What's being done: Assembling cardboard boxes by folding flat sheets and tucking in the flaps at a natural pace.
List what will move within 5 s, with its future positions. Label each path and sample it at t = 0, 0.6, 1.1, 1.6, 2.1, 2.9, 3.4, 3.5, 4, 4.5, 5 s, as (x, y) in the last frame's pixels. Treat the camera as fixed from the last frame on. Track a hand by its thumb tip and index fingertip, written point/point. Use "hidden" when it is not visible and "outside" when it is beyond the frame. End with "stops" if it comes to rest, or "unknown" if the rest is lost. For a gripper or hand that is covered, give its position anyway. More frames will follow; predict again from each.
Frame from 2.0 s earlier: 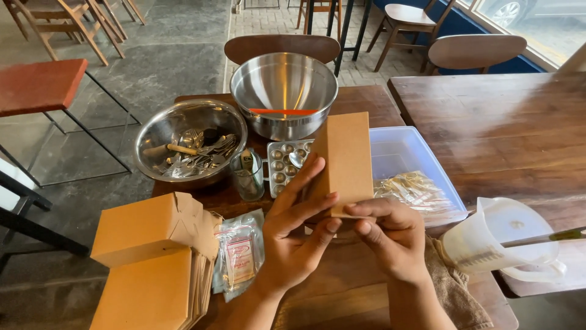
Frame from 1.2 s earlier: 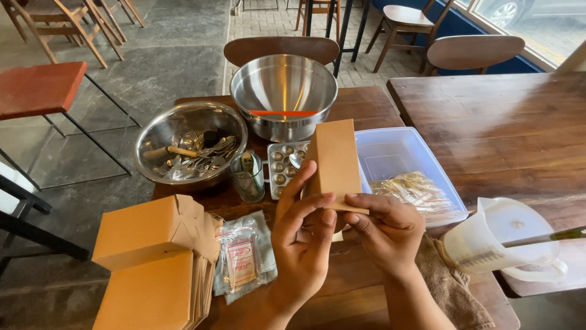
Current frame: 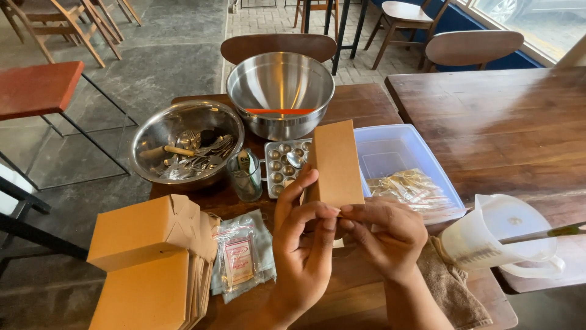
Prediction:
brown cardboard takeaway box: (335, 172) (316, 187) (325, 188) (354, 259) (304, 234) (306, 207) (306, 198) (306, 192) (307, 189) (306, 182) (333, 172)
small clear plastic sachet: hidden hidden hidden hidden hidden (397, 178) (340, 236) (320, 224) (307, 214) (321, 205) (339, 202)
left hand: (327, 216)/(334, 216) (244, 183)/(249, 168) (209, 187)/(262, 171) (339, 260)/(334, 192) (294, 198)/(287, 169) (284, 179)/(289, 163) (273, 171)/(281, 166) (273, 168)/(285, 160) (270, 166)/(269, 157) (264, 164)/(265, 158) (309, 258)/(280, 141)
right hand: (343, 221)/(347, 211) (441, 211)/(433, 165) (383, 180)/(380, 146) (352, 205)/(333, 185) (387, 173)/(388, 184) (405, 162)/(407, 163) (362, 206)/(360, 210) (332, 209)/(324, 208) (333, 212)/(323, 190) (372, 162)/(360, 143) (372, 149)/(365, 132)

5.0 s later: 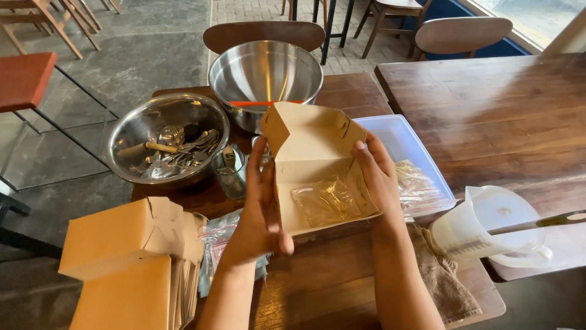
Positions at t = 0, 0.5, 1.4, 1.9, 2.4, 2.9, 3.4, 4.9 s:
brown cardboard takeaway box: (319, 170) (316, 160) (294, 157) (300, 161) (322, 166) (338, 173) (331, 178) (270, 180)
small clear plastic sachet: (325, 201) (309, 202) hidden hidden hidden hidden hidden hidden
left hand: (292, 265)/(262, 138) (300, 228)/(273, 149) (233, 188)/(216, 150) (251, 183)/(236, 147) (276, 194)/(258, 155) (293, 199)/(284, 162) (267, 199)/(277, 167) (204, 181)/(221, 159)
right hand: (360, 143)/(353, 126) (377, 149)/(346, 138) (325, 193)/(369, 128) (334, 190)/(359, 134) (351, 177)/(394, 121) (363, 163)/(384, 130) (372, 167)/(379, 137) (328, 215)/(307, 174)

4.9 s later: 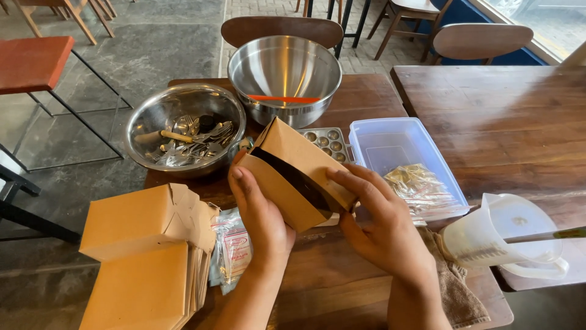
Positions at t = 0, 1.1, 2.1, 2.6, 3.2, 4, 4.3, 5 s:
brown cardboard takeaway box: (295, 174) (286, 177) (276, 176) (270, 174) (296, 159) (301, 168) (359, 180) (336, 199)
left hand: (231, 171)/(244, 151) (219, 166)/(240, 143) (215, 175)/(234, 150) (218, 175)/(231, 151) (292, 177)/(249, 149) (303, 186)/(239, 156) (354, 216)/(315, 164) (310, 187)/(317, 177)
right hand: (351, 213)/(334, 170) (343, 222)/(329, 180) (327, 221)/(325, 179) (321, 214)/(311, 186) (333, 210)/(342, 180) (334, 232)/(342, 175) (369, 198)/(401, 147) (338, 196)/(353, 153)

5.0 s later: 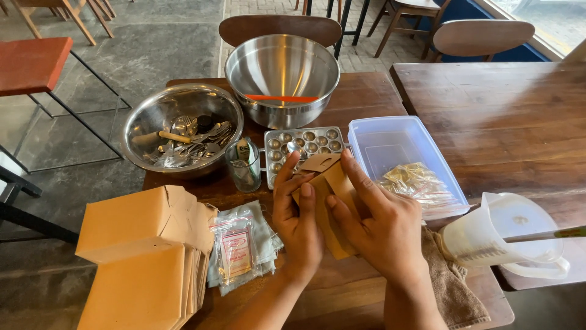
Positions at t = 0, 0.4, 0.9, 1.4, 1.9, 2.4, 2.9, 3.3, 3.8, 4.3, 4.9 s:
brown cardboard takeaway box: (331, 200) (331, 200) (320, 195) (313, 206) (267, 212) (336, 185) (332, 171) (342, 184) (337, 179) (328, 177) (321, 179)
left hand: (305, 189)/(312, 178) (316, 192)/(321, 189) (292, 200)/(289, 180) (312, 216)/(310, 183) (185, 263)/(190, 220) (307, 208)/(284, 143) (316, 199)/(271, 139) (330, 216)/(277, 148) (326, 210)/(294, 151) (303, 170)/(287, 165) (302, 171)/(278, 156)
right hand: (334, 197)/(349, 153) (333, 195)/(350, 152) (314, 221)/(336, 162) (320, 224)/(320, 164) (345, 264)/(307, 174) (368, 225)/(373, 157) (379, 186)/(366, 145) (391, 219)/(382, 133) (393, 207)/(371, 135) (340, 178)/(360, 144) (333, 176)/(352, 143)

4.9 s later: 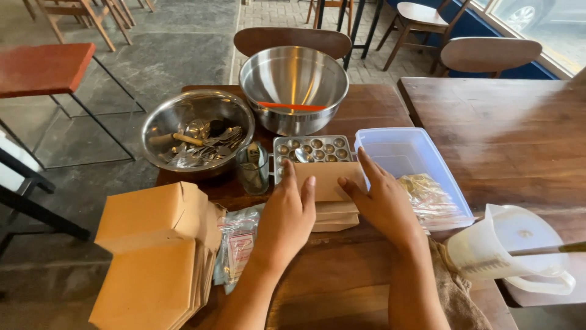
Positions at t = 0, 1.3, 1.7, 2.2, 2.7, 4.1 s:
brown cardboard takeaway box: (155, 245) (122, 269) (242, 156) (338, 234) (375, 216) (357, 218)
left hand: (310, 174)/(287, 160) outside/(170, 303) (200, 325)/(172, 299) outside/(193, 252) (362, 186)/(365, 146) (317, 236)/(340, 223)
right hand: (339, 180)/(359, 149) (188, 280)/(177, 273) (306, 185)/(318, 193) (406, 188)/(409, 172) (381, 198)/(400, 144) (392, 208)/(365, 202)

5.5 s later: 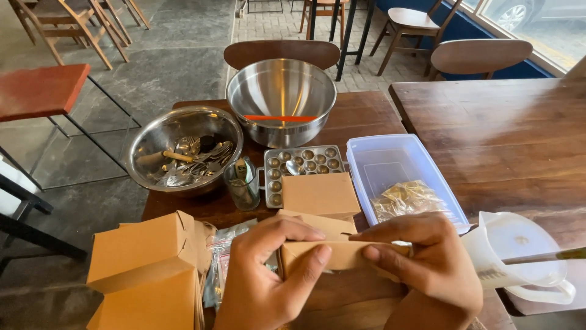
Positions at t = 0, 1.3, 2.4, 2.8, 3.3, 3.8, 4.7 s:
brown cardboard takeaway box: (328, 246) (325, 185) (312, 199) (311, 206) (303, 206) (296, 204) (320, 231)
left hand: (326, 246)/(323, 245) (325, 219)/(323, 216) (317, 235)/(314, 230) (310, 244)/(306, 240) (293, 237)/(290, 232) (256, 214)/(248, 205) (297, 207)/(297, 178)
right hand: (368, 252)/(359, 238) (352, 204)/(352, 208) (358, 226)/(357, 217) (365, 242)/(363, 223) (367, 231)/(352, 216) (347, 240)/(372, 172) (373, 198)/(356, 167)

